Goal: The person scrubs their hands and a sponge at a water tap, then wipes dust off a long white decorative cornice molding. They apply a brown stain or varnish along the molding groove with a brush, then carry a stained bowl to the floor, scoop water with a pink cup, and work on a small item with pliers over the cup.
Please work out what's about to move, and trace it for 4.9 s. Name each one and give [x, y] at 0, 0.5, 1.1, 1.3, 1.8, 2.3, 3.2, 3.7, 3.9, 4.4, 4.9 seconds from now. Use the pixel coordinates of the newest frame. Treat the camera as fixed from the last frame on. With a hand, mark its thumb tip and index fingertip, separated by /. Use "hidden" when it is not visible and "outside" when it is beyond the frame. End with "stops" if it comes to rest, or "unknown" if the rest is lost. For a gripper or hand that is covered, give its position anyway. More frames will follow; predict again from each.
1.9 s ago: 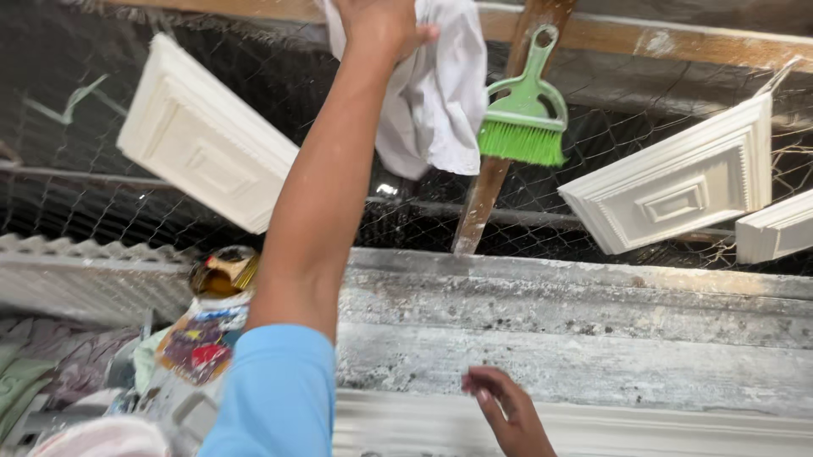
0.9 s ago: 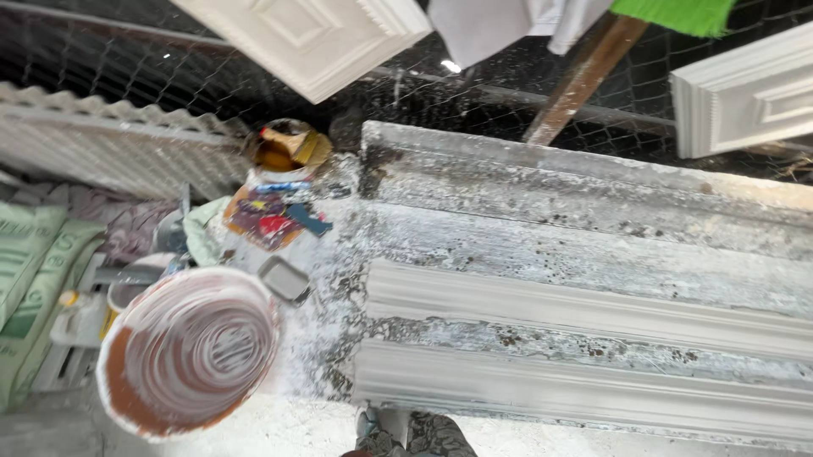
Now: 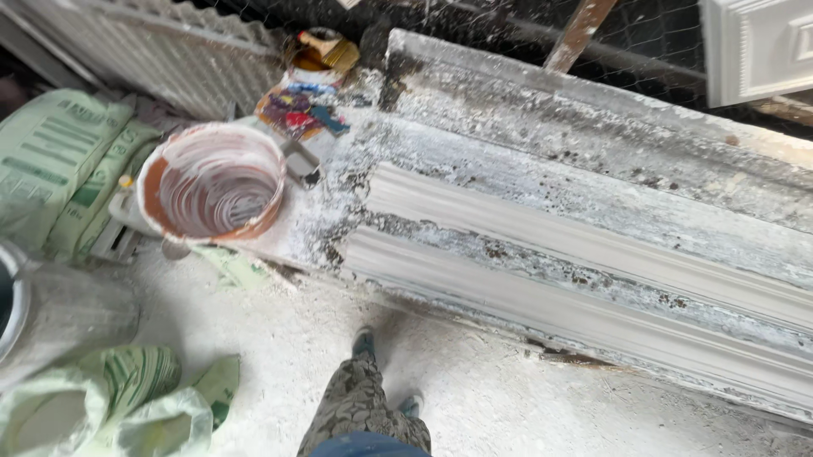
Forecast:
plaster-stained orange bucket: [212, 183] [212, 183] [212, 183] [212, 183] [212, 183] [212, 183] [212, 183] [214, 194] [177, 206] [155, 168] [157, 142]
small gray rectangular scraper: [300, 159] [300, 159] [300, 159] [300, 159] [300, 159] [300, 159] [300, 159] [300, 159] [300, 159] [312, 174] [248, 128]
left hand: [315, 427]/[314, 429] outside outside outside [247, 396]/[253, 391] [193, 453]/outside [177, 301]/[186, 310] [199, 200]/[198, 205] [134, 221]/[135, 229] [106, 215]/[110, 228] [125, 193]/[120, 204]
right hand: [492, 440]/[492, 439] outside outside/[350, 449] outside/[362, 425] [368, 393]/[375, 404] [267, 356]/[283, 355] [333, 372]/[337, 359] [315, 229]/[327, 226] [289, 227]/[293, 217] [335, 200]/[337, 195] [282, 164]/[287, 161]

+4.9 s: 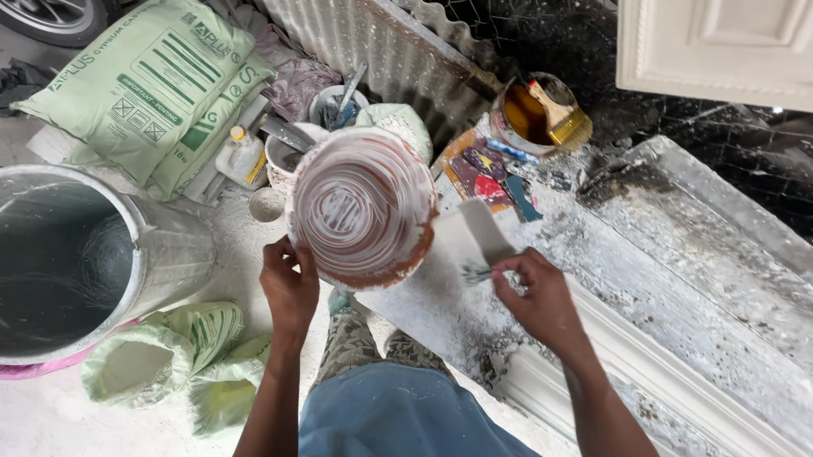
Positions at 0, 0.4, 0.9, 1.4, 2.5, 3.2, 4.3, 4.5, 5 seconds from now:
plaster-stained orange bucket: [362, 208] [383, 177] [409, 92] [415, 133] [421, 131] stops
small gray rectangular scraper: [476, 234] [363, 159] [394, 95] [412, 132] hidden hidden hidden hidden hidden
long brown cornice mold with gray back: [699, 248] [699, 248] [699, 248] [699, 248] outside [778, 359] [792, 398] [789, 391] [778, 380]
left hand: [304, 244]/[295, 252] [321, 195]/[313, 203] [378, 102]/[371, 111] [390, 125]/[369, 123] [658, 224]/[699, 196] [606, 261]/[616, 248] [571, 294]/[575, 287] [569, 292]/[575, 287] [598, 267]/[597, 256]
right hand: [491, 276]/[495, 271] [364, 201]/[369, 201] [491, 286]/[491, 278] [447, 382]/[446, 375] [677, 359]/[671, 346] [766, 389]/[750, 380] [727, 380]/[711, 386] [730, 383]/[712, 389] [725, 363]/[721, 363]

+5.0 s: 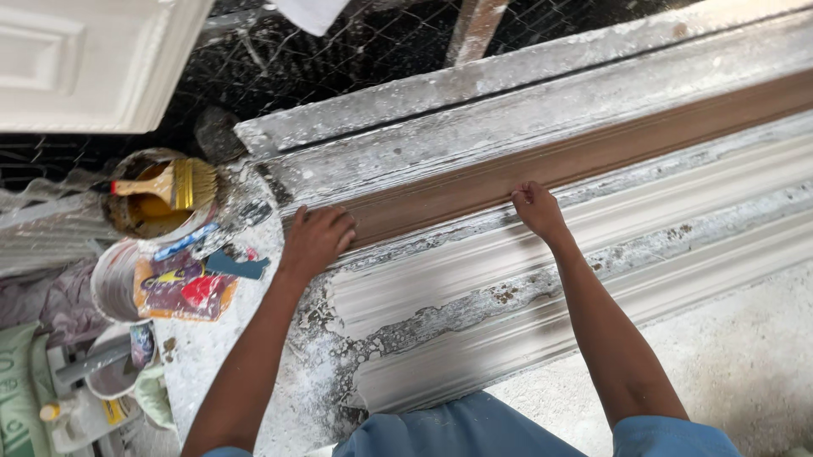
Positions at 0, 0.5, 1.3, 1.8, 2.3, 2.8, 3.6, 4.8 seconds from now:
long brown cornice mold with gray back: [546, 169] [533, 170] [588, 156] [588, 156] [588, 156] [588, 156] [588, 156] [547, 172]
long gray plaster-crusted cornice mold: [533, 117] [533, 117] [533, 117] [636, 104] [609, 103] [561, 115] [529, 121] [495, 124]
left hand: [349, 234]/[345, 223] [299, 225]/[290, 243] [393, 162]/[385, 130] [419, 130]/[408, 99] [417, 144]/[400, 130] [396, 168]/[400, 165] [416, 135]/[404, 128] [326, 214]/[296, 196]
right hand: [511, 190]/[515, 188] [467, 213]/[468, 187] [490, 221]/[492, 201] [581, 193]/[578, 178] [655, 107]/[652, 103] [669, 68]/[662, 82] [664, 46]/[652, 62] [511, 156]/[504, 146]

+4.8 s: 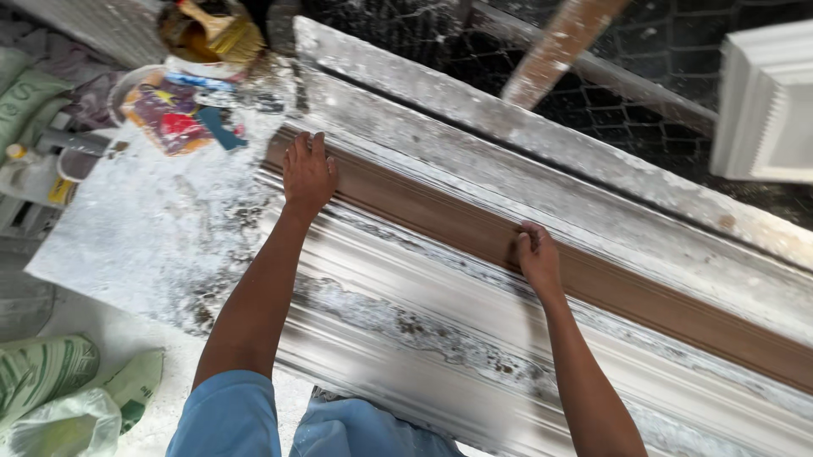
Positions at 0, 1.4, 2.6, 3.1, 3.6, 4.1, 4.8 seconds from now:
long brown cornice mold with gray back: [533, 256] [406, 178] stops
wooden paintbrush with yellow bristles: [220, 28] [243, 43] [221, 17] [205, 9] [189, 13] [176, 8] [262, 98]
left hand: [333, 157]/[321, 124] [234, 35]/[213, 21] [234, 20]/[228, 13] [217, 16]/[216, 3] [206, 27]/[207, 14] [193, 14]/outside [252, 114]/[259, 100]
right hand: [522, 233]/[523, 223] [304, 180]/[333, 162] [342, 201]/[361, 183] [353, 211]/[364, 197] [353, 207]/[364, 194] [354, 203]/[361, 188] [417, 254]/[434, 241]

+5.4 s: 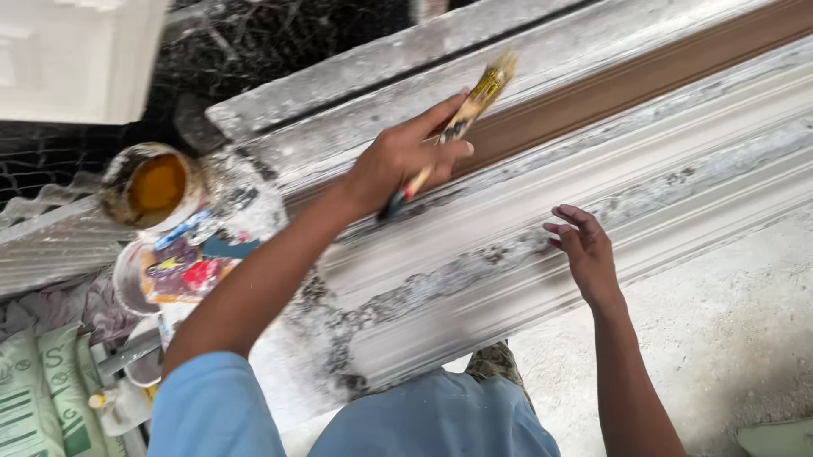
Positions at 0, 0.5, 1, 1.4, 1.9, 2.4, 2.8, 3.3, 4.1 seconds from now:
long brown cornice mold with gray back: [559, 112] [559, 112] [559, 112] [559, 112] [559, 112] outside outside [553, 122] [553, 122]
wooden paintbrush with yellow bristles: [460, 121] [707, 37] outside outside outside outside outside outside outside
left hand: [445, 164]/[465, 144] [707, 60]/[730, 46] outside outside outside outside outside outside outside
right hand: [565, 228]/[563, 209] [764, 202]/[755, 185] outside outside outside outside outside outside outside

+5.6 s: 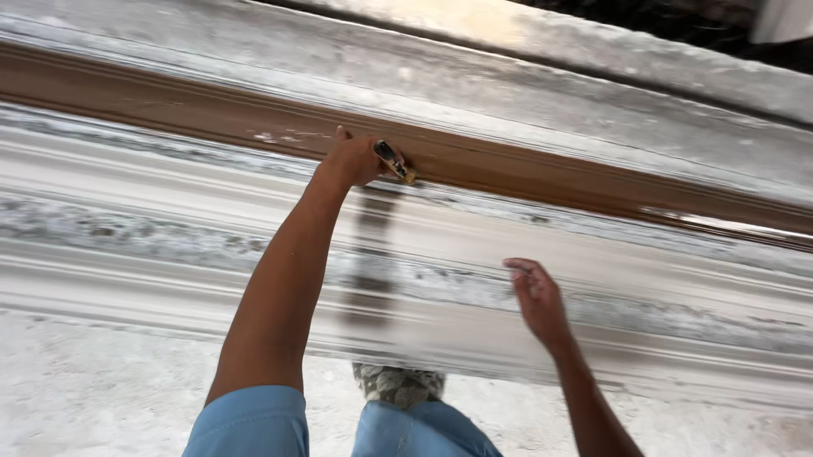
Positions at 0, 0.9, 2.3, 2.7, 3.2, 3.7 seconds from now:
wooden paintbrush with yellow bristles: [396, 165] [102, 122] outside [129, 71] [353, 111] [526, 172]
left hand: [388, 170]/[398, 160] [89, 129]/[103, 119] outside [139, 87]/[146, 70] [362, 129]/[360, 113] [527, 182]/[530, 153]
right hand: [512, 273]/[504, 264] [200, 169]/[204, 157] [135, 195]/[156, 187] [224, 257]/[239, 243] [447, 309]/[452, 296] [583, 275]/[590, 263]

